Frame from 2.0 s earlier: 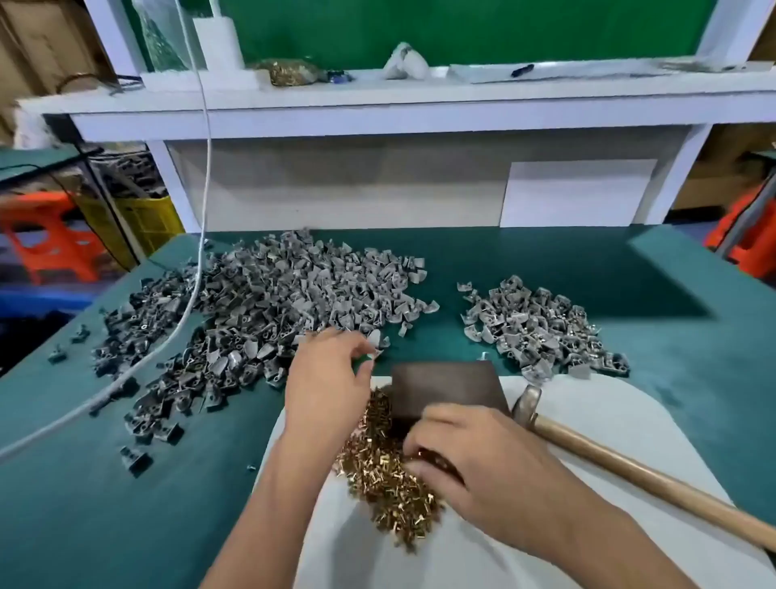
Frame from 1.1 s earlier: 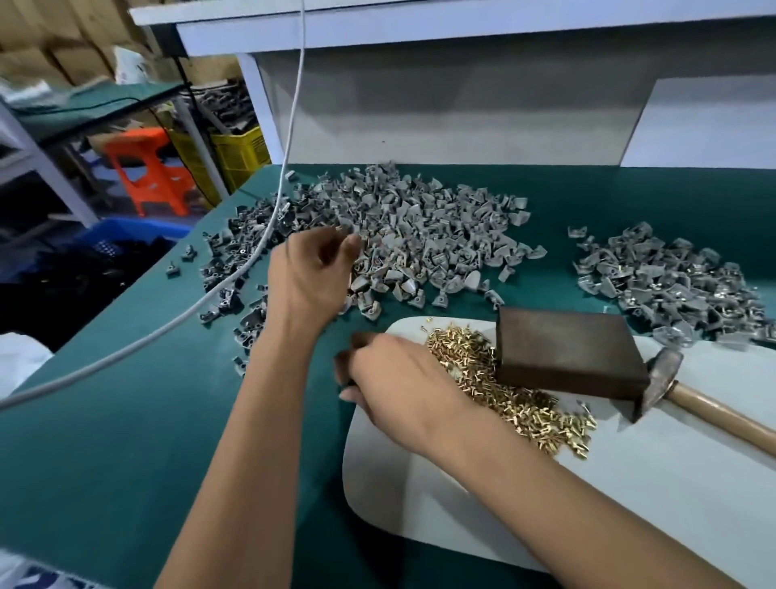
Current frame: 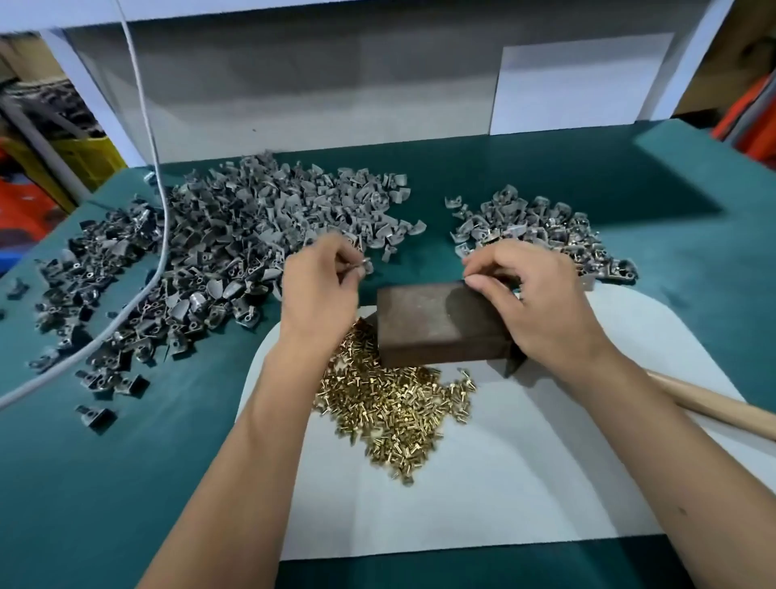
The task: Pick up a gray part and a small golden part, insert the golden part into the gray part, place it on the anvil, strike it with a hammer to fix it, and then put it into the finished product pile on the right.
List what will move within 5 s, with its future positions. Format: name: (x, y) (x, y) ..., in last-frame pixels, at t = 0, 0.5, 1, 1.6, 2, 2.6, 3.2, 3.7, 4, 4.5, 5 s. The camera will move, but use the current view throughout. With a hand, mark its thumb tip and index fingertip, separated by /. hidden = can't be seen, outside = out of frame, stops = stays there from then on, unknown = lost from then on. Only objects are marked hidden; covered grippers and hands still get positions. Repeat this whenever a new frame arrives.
wooden-handled hammer: (661, 387) (661, 387) (661, 387) (661, 387) (661, 387) (661, 387) (661, 387) (661, 387) (661, 387) (651, 385) (694, 340)
small gray plastic part: (365, 266) (405, 247) (443, 267) (445, 280) (445, 278) (449, 266) (453, 274) (450, 281) (451, 281) (451, 302) (453, 304)
small brass rivet: hidden hidden (452, 272) (452, 284) hidden hidden hidden (456, 284) (455, 283) (449, 299) (449, 301)
left hand: (359, 271)/(359, 264) (416, 268)/(402, 229) (449, 286)/(443, 249) (451, 304)/(443, 267) (456, 301)/(445, 268) (451, 285)/(440, 256) (456, 297)/(452, 277) (449, 304)/(443, 288) (454, 308)/(451, 281) (443, 304)/(441, 299) (443, 311)/(441, 308)
right hand: (475, 277)/(469, 278) (470, 270)/(471, 265) (463, 271)/(473, 244) (459, 285)/(474, 268) (461, 280)/(468, 268) (470, 264)/(468, 266) (474, 271)/(469, 273) (469, 279)/(462, 280) (470, 278)/(463, 279) (538, 316)/(553, 329) (548, 272)/(570, 291)

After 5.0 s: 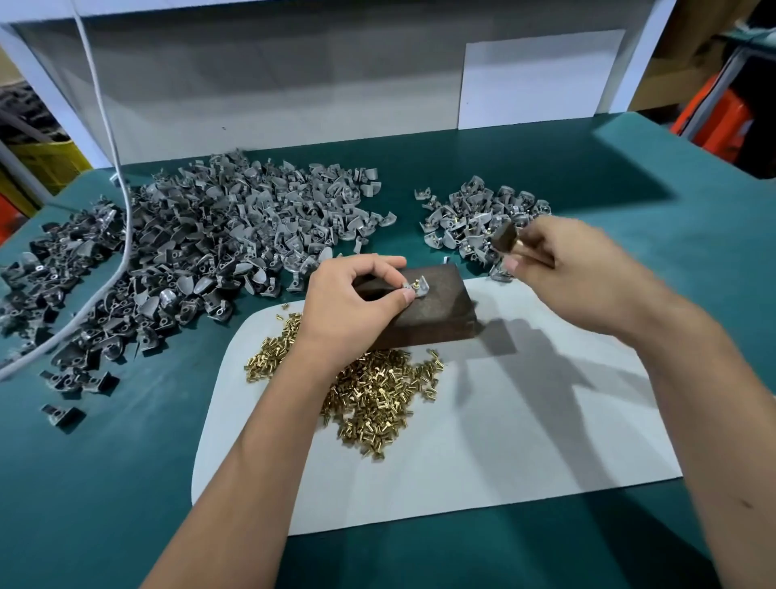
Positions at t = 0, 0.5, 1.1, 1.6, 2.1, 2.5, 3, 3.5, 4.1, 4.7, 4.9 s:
wooden-handled hammer: (630, 304) (592, 329) (598, 326) (591, 307) (606, 310) (668, 311) (590, 318) stops
small gray plastic part: (420, 288) (411, 289) (414, 290) (418, 287) (418, 290) (426, 299) (414, 278) (442, 216) hidden hidden hidden
small gray plastic part: hidden hidden hidden hidden hidden hidden hidden hidden hidden (326, 237) (372, 243)
left hand: (411, 296)/(408, 292) (409, 297)/(407, 292) (412, 299)/(410, 289) (412, 298)/(410, 289) (410, 300)/(410, 291) (419, 307)/(418, 298) (412, 285)/(415, 280) (291, 277)/(298, 263) (283, 281)/(296, 269) (324, 243)/(312, 239) (368, 248)/(367, 238)
right hand: (508, 254)/(529, 271) (437, 247)/(466, 279) (429, 249)/(446, 273) (432, 227)/(443, 248) (443, 249)/(475, 275) (526, 307)/(525, 312) (420, 273)/(414, 274) (437, 221)/(436, 216) (324, 300)/(327, 285) (376, 238)/(372, 241) (411, 259)/(393, 255)

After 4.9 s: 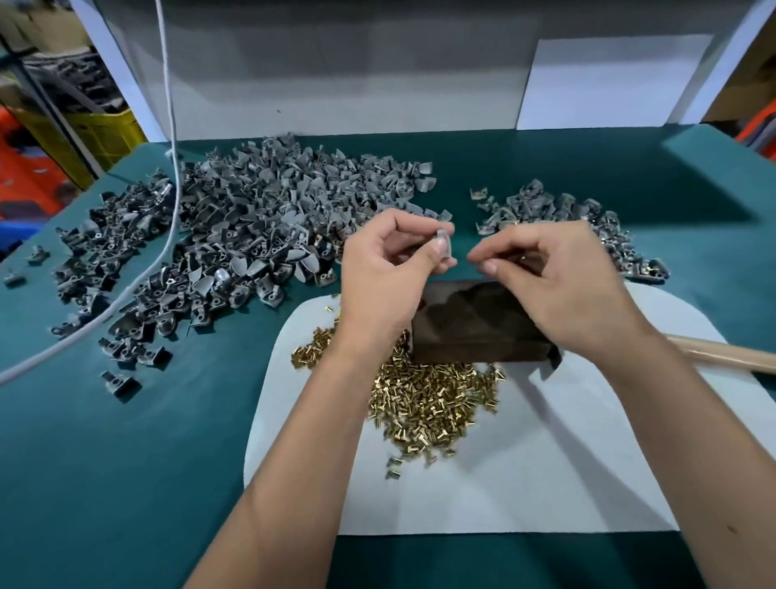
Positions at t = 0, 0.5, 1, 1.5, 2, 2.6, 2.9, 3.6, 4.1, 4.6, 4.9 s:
wooden-handled hammer: (691, 350) (691, 350) (691, 350) (691, 350) (691, 350) (691, 350) (691, 350) (691, 350) (691, 350) (723, 353) (737, 336)
small gray plastic part: (443, 243) (474, 268) (470, 262) (477, 268) (480, 264) (488, 259) (485, 259) (483, 275) (475, 267) (479, 294) (480, 297)
small brass rivet: hidden (485, 268) (482, 274) (484, 277) (484, 273) hidden hidden (486, 275) (485, 265) (477, 291) (479, 294)
left hand: (437, 247)/(438, 237) (460, 272)/(472, 251) (468, 271)/(471, 247) (472, 288)/(476, 258) (476, 284)/(475, 256) (486, 266)/(481, 253) (480, 278)/(477, 259) (476, 286)/(488, 274) (485, 287)/(482, 264) (476, 294)/(477, 281) (467, 299)/(471, 295)
right hand: (481, 263)/(465, 257) (490, 265)/(519, 251) (486, 271)/(518, 257) (490, 276)/(520, 258) (491, 272)/(512, 256) (505, 258)/(502, 253) (500, 257)/(496, 253) (500, 274)/(498, 275) (507, 256)/(496, 269) (576, 329)/(576, 325) (576, 260)/(573, 267)

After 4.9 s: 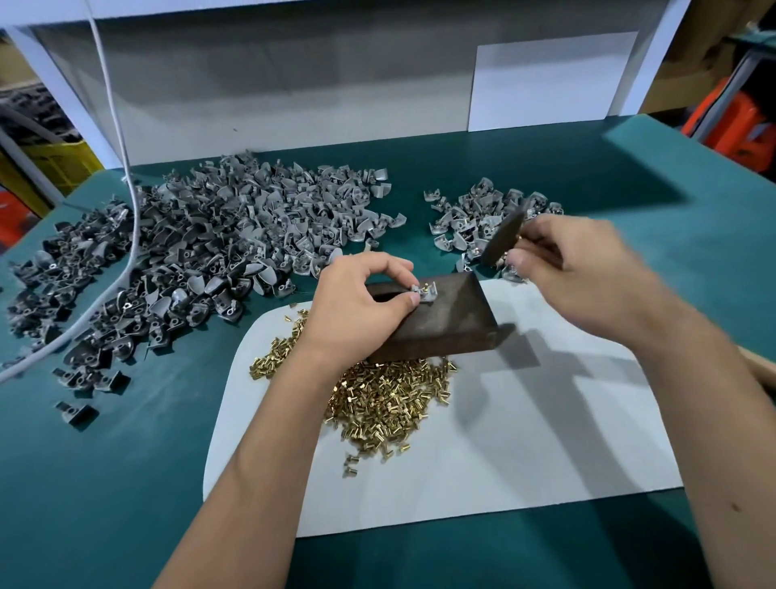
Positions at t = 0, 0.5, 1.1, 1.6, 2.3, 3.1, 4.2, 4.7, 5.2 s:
wooden-handled hammer: (643, 306) (600, 309) (611, 314) (613, 291) (630, 302) (622, 325) stops
left hand: (415, 296)/(416, 292) (414, 300)/(414, 293) (413, 299)/(412, 292) (415, 300)/(415, 292) (414, 292)/(417, 293) (420, 286)/(424, 294) (227, 286)/(226, 278) (269, 288)/(275, 263) (299, 271)/(276, 262)
right hand: (512, 250)/(512, 256) (445, 254)/(459, 268) (439, 245)/(451, 252) (450, 218)/(457, 224) (472, 261)/(484, 258) (429, 293)/(419, 272) (297, 280)/(282, 278) (312, 274)/(302, 270) (392, 250)/(387, 248)

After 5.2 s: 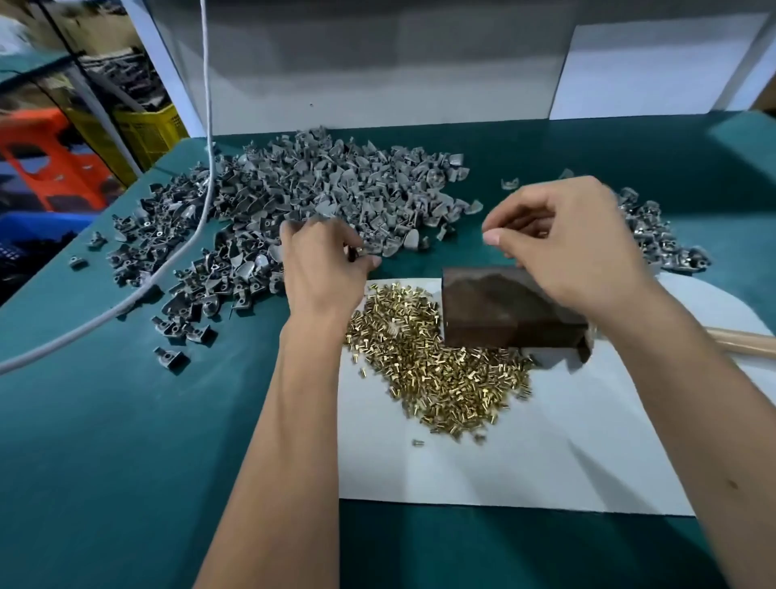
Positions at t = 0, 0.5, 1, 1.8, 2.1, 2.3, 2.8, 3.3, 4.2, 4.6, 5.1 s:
wooden-handled hammer: (725, 341) (725, 341) (725, 341) (725, 341) (725, 341) (725, 341) (725, 341) (725, 341) (725, 341) (725, 341) (748, 346)
small gray plastic part: (356, 253) (503, 256) (511, 265) (511, 263) (513, 268) (512, 269) (501, 253) (529, 245) (530, 254) (525, 258) (520, 274)
small brass rivet: hidden (550, 240) (520, 260) (518, 263) (517, 260) (515, 258) (512, 253) hidden hidden (533, 255) (522, 266)
left hand: (379, 249)/(358, 238) (521, 274)/(510, 244) (533, 285)/(510, 256) (515, 277)/(517, 247) (513, 282)/(513, 254) (517, 282)/(515, 258) (518, 273)/(508, 237) (519, 244)/(515, 224) (519, 272)/(524, 258) (532, 278)/(526, 259) (516, 269)/(520, 263)
right hand: (484, 235)/(482, 232) (557, 240)/(549, 239) (529, 261)/(521, 262) (530, 260)/(518, 261) (530, 265)/(519, 266) (529, 267)/(520, 268) (537, 249)/(530, 236) (544, 245)/(539, 243) (544, 254)/(538, 254) (554, 238)/(536, 258) (604, 310)/(609, 318)

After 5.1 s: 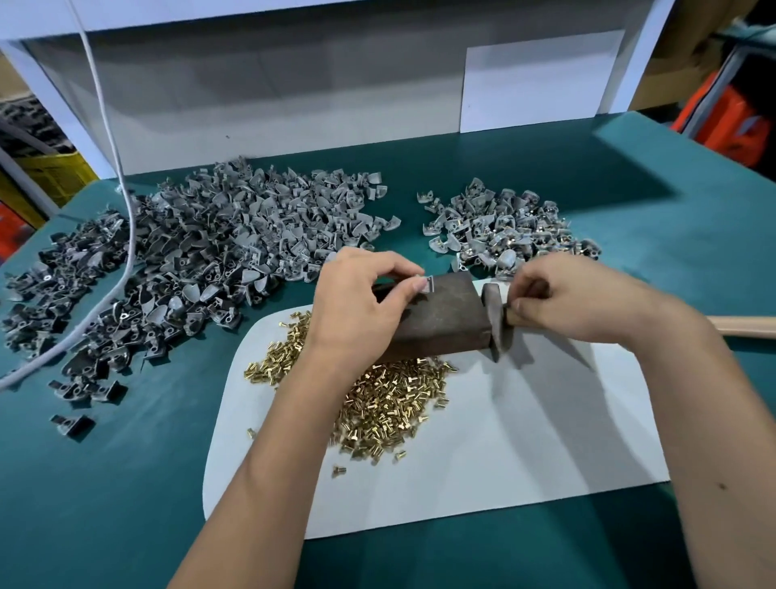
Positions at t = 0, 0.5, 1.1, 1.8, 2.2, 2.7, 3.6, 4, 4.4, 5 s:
wooden-handled hammer: (643, 322) (667, 295) (607, 301) (600, 327) (619, 313) (592, 297) (668, 306) (649, 319) stops
small gray plastic part: (426, 285) (421, 291) (422, 292) (420, 294) (420, 295) (420, 293) (428, 293) (434, 294) (447, 261) hidden
left hand: (421, 280)/(424, 275) (417, 297)/(410, 285) (409, 300)/(409, 295) (410, 300)/(410, 292) (409, 300)/(410, 293) (411, 299)/(409, 291) (420, 287)/(423, 289) (423, 288)/(428, 287) (365, 245)/(376, 256) (291, 251)/(244, 220)
right hand: (511, 308)/(516, 315) (520, 248)/(522, 258) (450, 234)/(462, 253) (433, 253)/(444, 259) (438, 253)/(455, 264) (441, 214)/(452, 222) (519, 295)/(522, 296) (485, 278)/(472, 271) (455, 248)/(444, 253) (515, 250)/(505, 205)

